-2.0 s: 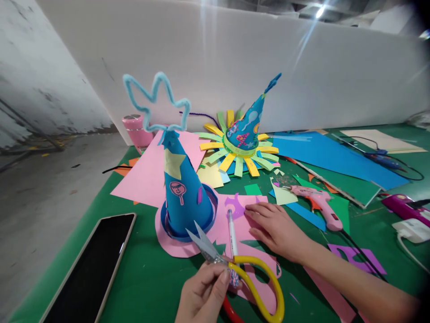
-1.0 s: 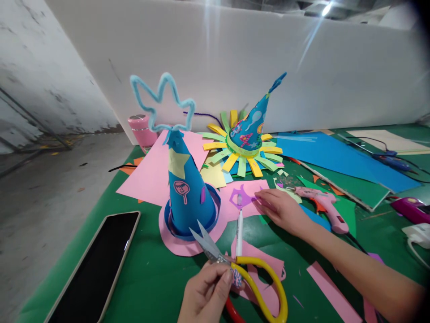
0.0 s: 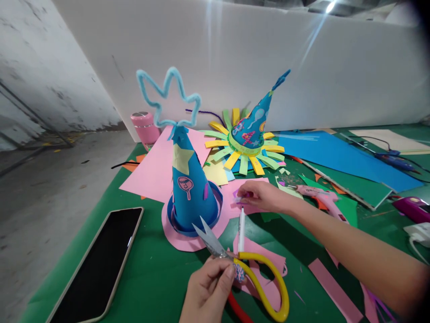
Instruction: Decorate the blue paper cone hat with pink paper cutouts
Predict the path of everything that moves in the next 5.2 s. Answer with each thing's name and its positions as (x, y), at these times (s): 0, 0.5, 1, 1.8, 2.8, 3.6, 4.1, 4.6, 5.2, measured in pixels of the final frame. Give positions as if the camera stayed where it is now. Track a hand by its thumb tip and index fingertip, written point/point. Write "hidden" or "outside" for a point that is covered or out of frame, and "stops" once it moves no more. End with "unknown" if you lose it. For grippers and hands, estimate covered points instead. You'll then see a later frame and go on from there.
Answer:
scissors with red and yellow handles: (231, 258) (232, 259) (232, 261) (252, 261) (243, 247) (242, 241) (239, 240) (241, 235) (293, 217)
small pink cutout with blue writing: (239, 272) (240, 272) (239, 273) (263, 279) (253, 258) (250, 252) (250, 254) (249, 244) (230, 259)
small purple paper scrap: (242, 196) (250, 212) (250, 215) (253, 217) (251, 212) (358, 299) hidden hidden hidden
purple paper with hexagonal holes: (378, 302) hidden hidden (395, 294) (395, 294) (395, 294) (414, 296) outside outside
clear marker cap: (237, 199) (233, 218) stops
left hand: (234, 266)/(240, 279) (236, 266)/(242, 281) (236, 266)/(243, 281) (257, 269)/(266, 290) (250, 255)/(257, 265) (250, 248)/(256, 258) (247, 248)/(254, 262) (245, 240)/(255, 253) (230, 259)/(233, 266)
right hand: (242, 198)/(239, 196) (265, 218)/(266, 213) (263, 221)/(255, 214) (252, 233)/(247, 205) (256, 213)/(255, 203) (358, 297)/(361, 298) unknown

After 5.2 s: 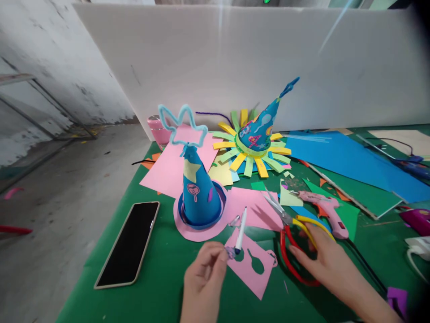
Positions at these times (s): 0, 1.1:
scissors with red and yellow handles: (290, 222) (283, 215)
left hand: (229, 254)/(231, 259) (244, 289)/(250, 299)
right hand: (292, 244)/(296, 225) (248, 230)/(235, 227)

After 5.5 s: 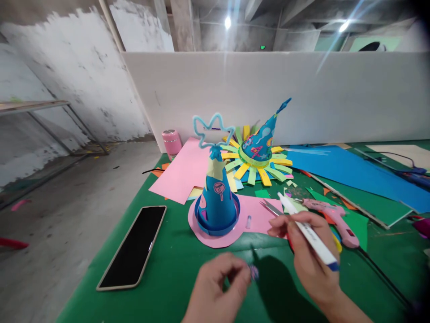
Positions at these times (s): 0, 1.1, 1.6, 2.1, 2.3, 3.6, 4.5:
small pink cutout with blue writing: (253, 272) (236, 235) (246, 243) (253, 251) (250, 248) (240, 236) (231, 240)
pink hot glue gun: (333, 214) (333, 214) (333, 214) (333, 214) (330, 211) (299, 226) (284, 235)
white marker with blue end: (309, 233) (248, 224) (263, 221) (258, 216) stops
left hand: (251, 268)/(257, 284) (235, 238)/(235, 244) (238, 247)/(242, 255) (243, 255)/(249, 259) (242, 253)/(247, 258) (238, 238)/(237, 245) (236, 243)/(235, 250)
right hand: (290, 226)/(293, 219) (244, 237)/(248, 228) (282, 234)/(257, 223) (308, 232)/(305, 222) (334, 224)/(337, 219) (305, 247)/(308, 259) (288, 255)/(288, 265)

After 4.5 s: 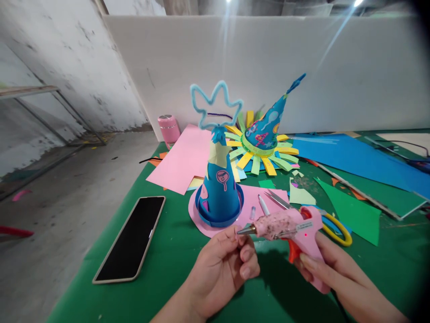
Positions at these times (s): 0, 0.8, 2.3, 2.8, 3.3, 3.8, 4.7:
small pink cutout with blue writing: (236, 235) (239, 237) (238, 235) (237, 236) (247, 239) (242, 231) (223, 208)
pink hot glue gun: (296, 229) (298, 233) (296, 228) (301, 229) (305, 212) (346, 199) (343, 205)
left hand: (242, 238)/(241, 246) (246, 241)/(242, 249) (244, 241)/(241, 249) (242, 239)/(238, 247) (245, 236)/(244, 248) (238, 234)/(240, 248) (217, 213)/(221, 220)
right hand: (299, 250)/(298, 260) (303, 256)/(297, 256) (302, 256)/(292, 247) (307, 255)/(302, 252) (308, 235)/(307, 245) (346, 209)/(352, 208) (262, 213)/(265, 192)

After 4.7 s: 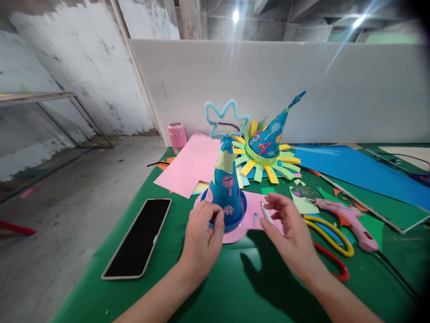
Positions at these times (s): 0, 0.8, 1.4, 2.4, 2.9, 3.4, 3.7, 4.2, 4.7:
small pink cutout with blue writing: (228, 211) (224, 209) (223, 209) (220, 209) (221, 203) stops
left hand: (222, 215)/(226, 222) (216, 214)/(221, 215) (215, 213)/(219, 215) (211, 208)/(216, 208) (214, 204)/(218, 204) (213, 204)/(217, 205) (208, 206)/(210, 201) (220, 203)/(208, 181) (214, 199)/(209, 182)
right hand: (264, 217)/(267, 197) (231, 217)/(247, 179) (229, 219)/(246, 180) unknown

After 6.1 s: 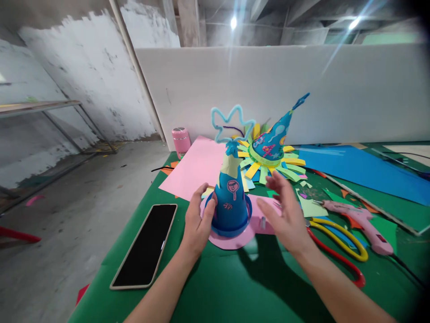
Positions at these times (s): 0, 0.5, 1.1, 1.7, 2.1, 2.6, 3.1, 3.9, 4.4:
green paper strip: (275, 193) (275, 193) (275, 193) (275, 193) (275, 193) (275, 193) (273, 193) (303, 188) (281, 244)
clear marker cap: hidden (263, 220) (263, 220) (263, 220) (270, 229) hidden hidden (278, 225) hidden
left hand: (211, 201)/(208, 186) (247, 212)/(210, 184) (238, 206)/(207, 178) (274, 236)/(273, 225) (280, 243)/(281, 231) (285, 237)/(284, 218) (284, 240)/(283, 223) (283, 224)/(268, 197) (277, 240)/(269, 256)
right hand: (259, 201)/(273, 174) (323, 217)/(340, 195) (358, 222)/(376, 201) (315, 199)/(309, 191) (290, 188)/(284, 188) (313, 200)/(308, 199) (274, 192)/(275, 189) (322, 166)/(323, 167) (318, 206)/(311, 211)

